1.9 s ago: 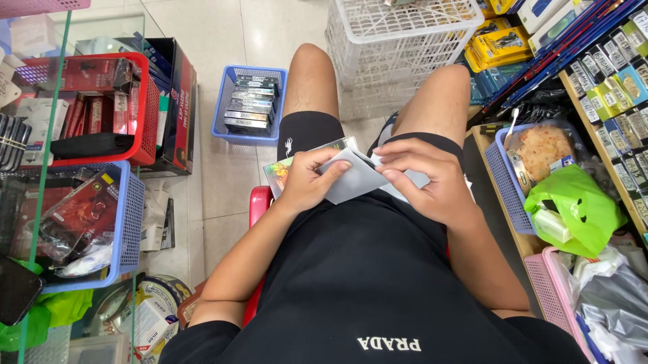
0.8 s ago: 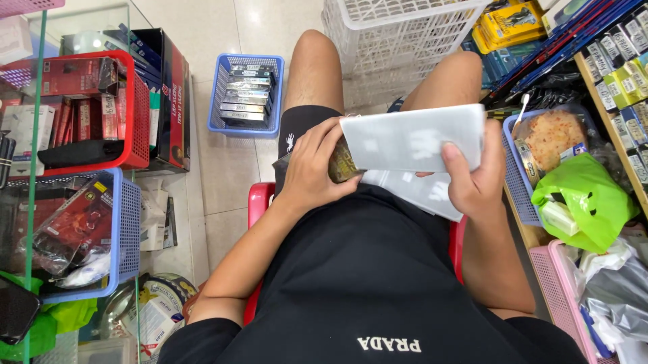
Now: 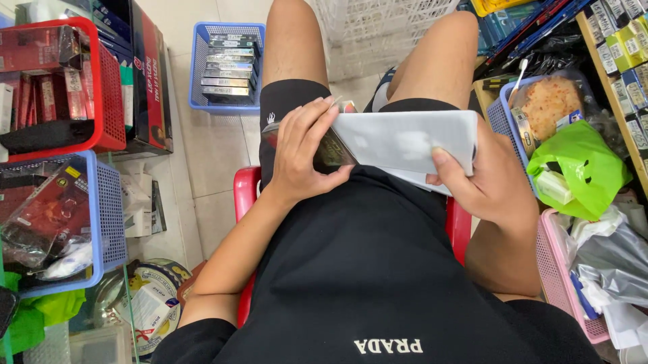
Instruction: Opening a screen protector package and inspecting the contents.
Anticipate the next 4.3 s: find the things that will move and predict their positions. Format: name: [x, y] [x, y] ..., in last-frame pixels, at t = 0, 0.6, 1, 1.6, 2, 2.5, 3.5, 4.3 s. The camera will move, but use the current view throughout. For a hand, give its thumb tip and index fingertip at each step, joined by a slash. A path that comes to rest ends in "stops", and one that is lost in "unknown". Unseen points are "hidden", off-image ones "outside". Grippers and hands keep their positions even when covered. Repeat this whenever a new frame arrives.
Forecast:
holographic screen protector box: [322, 145] [335, 158] [337, 153] [349, 168] [344, 170] [351, 164] [347, 166] [307, 141]
screen protector in white sleeve: [403, 142] [382, 158] [360, 148] hidden hidden hidden hidden hidden
translucent white sleeve: hidden [409, 145] [409, 145] [409, 145] [409, 145] [409, 145] [409, 145] [436, 154]
left hand: [348, 160]/[332, 107] [355, 195]/[349, 105] [353, 188]/[342, 100] [357, 202]/[358, 122] [343, 207]/[356, 116] [349, 200]/[367, 110] [343, 200]/[363, 118] [337, 170]/[345, 106]
right hand: [434, 151]/[440, 134] [459, 146]/[429, 113] [404, 214]/[372, 157] [375, 181]/[365, 147] [372, 188]/[361, 144] [373, 188]/[362, 142] [394, 179]/[406, 161] [428, 149]/[444, 132]

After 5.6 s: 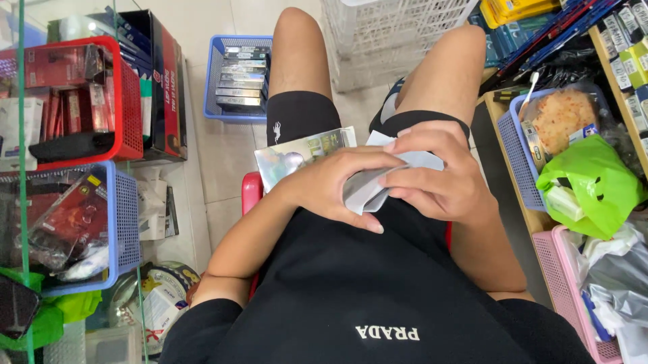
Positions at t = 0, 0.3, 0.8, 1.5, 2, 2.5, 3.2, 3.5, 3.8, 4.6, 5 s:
translucent white sleeve: [380, 182] [365, 194] [347, 165] [307, 125] [331, 197] [340, 180] [340, 163] [344, 161] [353, 162] stops
black glass screen protector: hidden hidden [392, 171] [339, 128] [348, 131] [379, 160] [455, 145] [486, 152] [475, 151] [475, 150] [461, 150]
left hand: [378, 232]/[401, 174] [367, 233]/[390, 191] [347, 178]/[383, 152] [307, 126]/[360, 122] [315, 130]/[351, 133] [349, 149]/[390, 172] [350, 161]/[356, 154] [354, 168]/[354, 160] [352, 161]/[351, 151] stops
right hand: [384, 187]/[386, 173] [391, 194]/[392, 180] [468, 118]/[463, 118] [334, 240]/[313, 202] [356, 218]/[322, 170] [424, 169]/[394, 104] [497, 138]/[508, 121] [536, 157]/[569, 134] [532, 158]/[569, 132] [525, 163]/[571, 143] [507, 154]/[550, 130]

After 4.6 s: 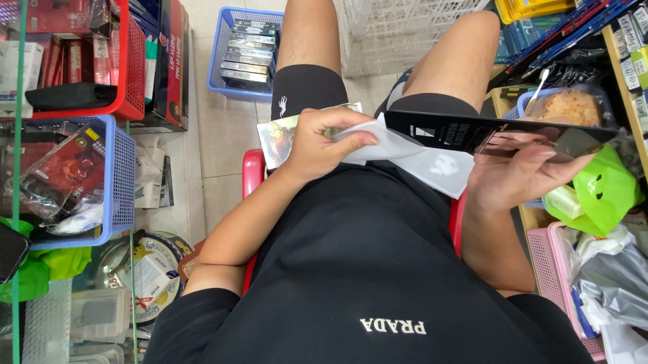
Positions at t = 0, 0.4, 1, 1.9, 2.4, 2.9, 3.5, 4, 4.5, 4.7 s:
holographic screen protector box: [286, 138] [286, 138] [286, 138] [286, 138] [324, 135] [357, 123] [349, 126] [354, 142] [359, 130] [348, 132]
translucent white sleeve: [377, 143] [378, 141] [381, 142] [407, 123] [458, 96] [441, 102] [425, 140] [392, 137] hidden hidden
black glass screen protector: [496, 136] [484, 135] [444, 118] hidden hidden hidden hidden hidden hidden hidden
left hand: [371, 137]/[371, 126] [371, 134]/[372, 123] [376, 135]/[381, 124] [368, 128]/[371, 117] [348, 156]/[356, 109] [363, 140]/[367, 81] [359, 142]/[370, 99] [363, 175]/[379, 98] [361, 160]/[381, 89] [366, 160]/[371, 98]
right hand: [550, 151]/[600, 134] [534, 140]/[582, 118] [445, 126]/[495, 106] [432, 119]/[459, 81] [484, 108]/[508, 98] [466, 129]/[502, 112] [448, 155]/[482, 139] [433, 154]/[443, 103] [413, 154]/[423, 127] [417, 150]/[425, 126]

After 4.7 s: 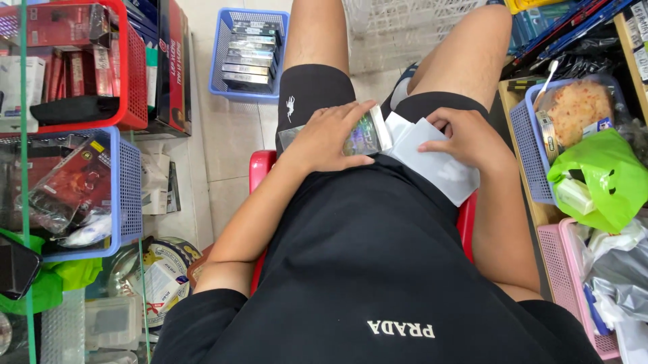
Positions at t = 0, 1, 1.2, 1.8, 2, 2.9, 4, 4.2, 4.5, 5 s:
holographic screen protector box: [349, 134] [327, 135] stops
translucent white sleeve: [433, 160] [355, 120] [365, 135] [391, 167] [370, 170] [368, 151] [339, 141] [349, 143] [373, 143] [387, 142]
black glass screen protector: hidden [333, 142] [352, 142] [418, 142] [451, 143] [399, 165] [366, 110] [380, 119] [399, 162] [436, 144]
left hand: [367, 163]/[372, 100] [377, 163]/[354, 83] [355, 173]/[368, 106] [371, 187]/[402, 157] [370, 194]/[397, 160] [368, 171]/[409, 161] [332, 107]/[372, 108] [346, 115]/[385, 123] [375, 150]/[411, 175] [391, 157]/[406, 139]
right hand: [419, 152]/[426, 127] [405, 111]/[409, 98] [417, 116]/[419, 105] [404, 159]/[415, 147] [483, 127]/[493, 124] [449, 116]/[450, 114] [373, 188]/[340, 143] [393, 176]/[357, 128] [441, 148]/[415, 86] [459, 127]/[459, 126]

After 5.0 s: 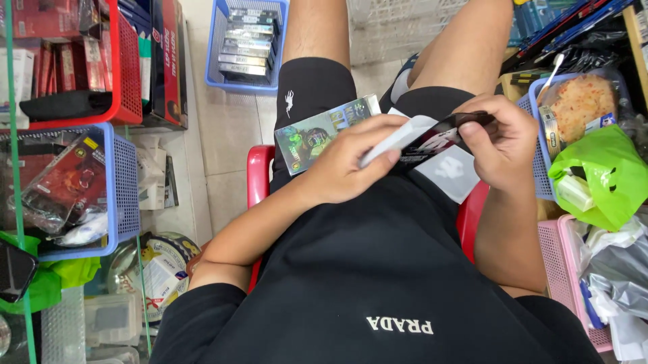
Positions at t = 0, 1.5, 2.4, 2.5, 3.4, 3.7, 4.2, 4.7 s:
holographic screen protector box: [322, 132] [322, 132] [341, 126] [342, 128] [350, 120] [365, 141] [361, 140] [364, 131]
translucent white sleeve: [397, 141] [391, 143] [445, 80] [450, 83] [447, 131] [430, 121] [413, 110] [403, 114]
black glass screen protector: [441, 139] [481, 102] hidden hidden hidden hidden hidden hidden
left hand: [396, 153]/[411, 134] [382, 134]/[387, 123] [358, 128]/[355, 99] [358, 146]/[356, 99] [366, 140]/[364, 80] [376, 158]/[385, 93] [379, 163]/[366, 78] [382, 160]/[370, 73]
right hand: [467, 122]/[466, 120] [537, 84]/[565, 72] [463, 93]/[487, 90] [481, 84]/[500, 84] [475, 152]/[519, 118] [439, 136]/[464, 122] [422, 188]/[442, 118] [403, 156]/[425, 108]

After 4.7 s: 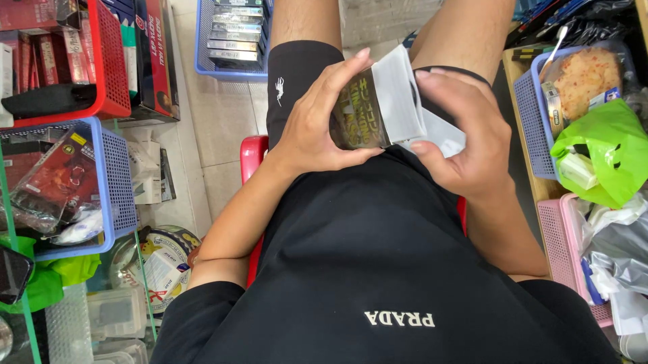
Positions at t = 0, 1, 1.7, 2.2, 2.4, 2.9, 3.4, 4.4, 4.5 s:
holographic screen protector box: [357, 113] [365, 131] [337, 113] [283, 130] stops
translucent white sleeve: [441, 135] [441, 135] [447, 129] [394, 77] [372, 119] [375, 177] [348, 128] [338, 161] [343, 164]
black glass screen protector: hidden hidden hidden hidden [345, 133] [384, 161] [432, 147] [352, 85] [351, 82]
left hand: [379, 146]/[363, 54] [363, 169]/[369, 77] [360, 128]/[357, 74] [391, 149]/[370, 60] [379, 160]/[357, 70] [369, 197]/[402, 134] [352, 128]/[387, 112] [315, 76]/[360, 81] [315, 78]/[361, 83]
right hand: [400, 140]/[421, 89] [424, 137]/[421, 112] [430, 112]/[445, 89] [445, 67]/[456, 52] [417, 92]/[423, 78] [390, 159]/[399, 145] [522, 88]/[523, 76] [359, 186]/[327, 135] [364, 175]/[332, 121]

